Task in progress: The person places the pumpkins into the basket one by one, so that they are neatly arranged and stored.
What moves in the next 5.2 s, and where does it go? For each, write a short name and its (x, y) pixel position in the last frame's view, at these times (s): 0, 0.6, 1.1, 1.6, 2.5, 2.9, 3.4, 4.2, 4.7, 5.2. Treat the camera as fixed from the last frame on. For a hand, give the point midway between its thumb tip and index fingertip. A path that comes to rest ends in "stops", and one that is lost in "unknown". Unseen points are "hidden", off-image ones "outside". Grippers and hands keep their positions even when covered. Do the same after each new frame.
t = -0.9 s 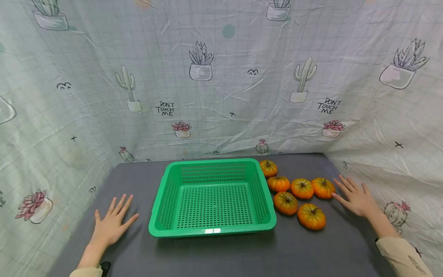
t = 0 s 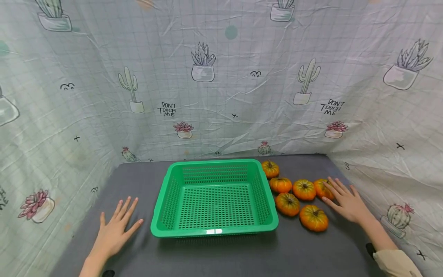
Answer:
small orange pumpkin: (314, 219) (314, 219) (314, 219) (314, 219) (314, 219) (314, 219) (313, 217) (310, 213) (300, 203) (283, 190)
right hand: (323, 191) (316, 195) (308, 207) (305, 214) (307, 214) (308, 211) (305, 217) (303, 214) (294, 201) (278, 188)

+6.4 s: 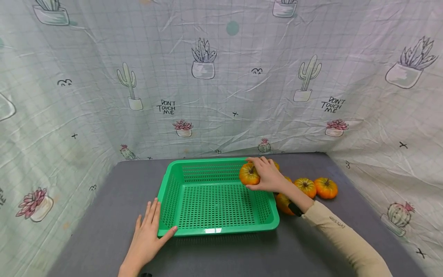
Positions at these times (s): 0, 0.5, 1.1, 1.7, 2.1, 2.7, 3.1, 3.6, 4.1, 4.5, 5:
small orange pumpkin: (251, 175) (245, 177) (245, 178) (243, 182) stops
right hand: (244, 174) (238, 178) (239, 178) (237, 184) (236, 190) (237, 186) (244, 184) (261, 192) (276, 193) (283, 197) (284, 204)

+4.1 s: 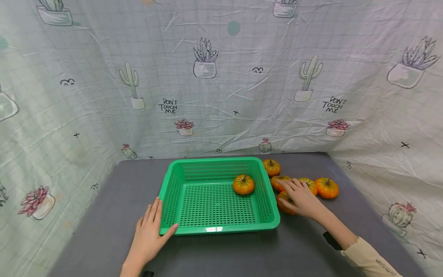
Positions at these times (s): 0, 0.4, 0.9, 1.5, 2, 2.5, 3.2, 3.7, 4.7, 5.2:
right hand: (277, 192) (283, 196) (285, 203) (284, 205) (285, 205) (284, 204) (282, 204) (283, 205) (289, 204) (286, 197)

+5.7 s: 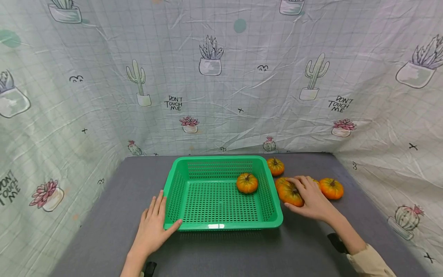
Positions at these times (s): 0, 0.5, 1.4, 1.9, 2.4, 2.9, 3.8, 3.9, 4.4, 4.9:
small orange pumpkin: (291, 194) (282, 193) (265, 192) (258, 193) (255, 192) (252, 194) (250, 198) (250, 199) (250, 202) (250, 203)
right hand: (285, 193) (275, 193) (257, 193) (251, 194) (248, 193) (246, 195) (244, 200) (244, 201) (243, 202) (243, 204)

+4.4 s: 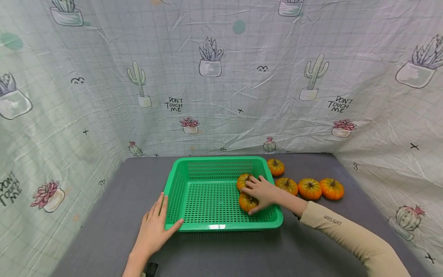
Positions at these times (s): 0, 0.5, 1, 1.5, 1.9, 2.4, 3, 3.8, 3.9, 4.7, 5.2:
right hand: (243, 203) (244, 205) (245, 205) (246, 205) (248, 202) (258, 201) (285, 190) (283, 182) (282, 181) (280, 183) (278, 187)

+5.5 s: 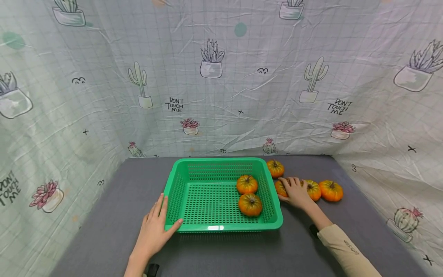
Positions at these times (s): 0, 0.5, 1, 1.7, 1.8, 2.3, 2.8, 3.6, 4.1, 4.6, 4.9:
small orange pumpkin: (284, 189) (285, 188) (285, 188) (287, 179) (285, 177) (274, 172) (252, 171) (227, 166) (221, 174) (223, 180) (225, 182)
right hand: (277, 188) (277, 187) (278, 186) (279, 178) (278, 177) (265, 172) (244, 174) (219, 167) (213, 176) (216, 182) (218, 182)

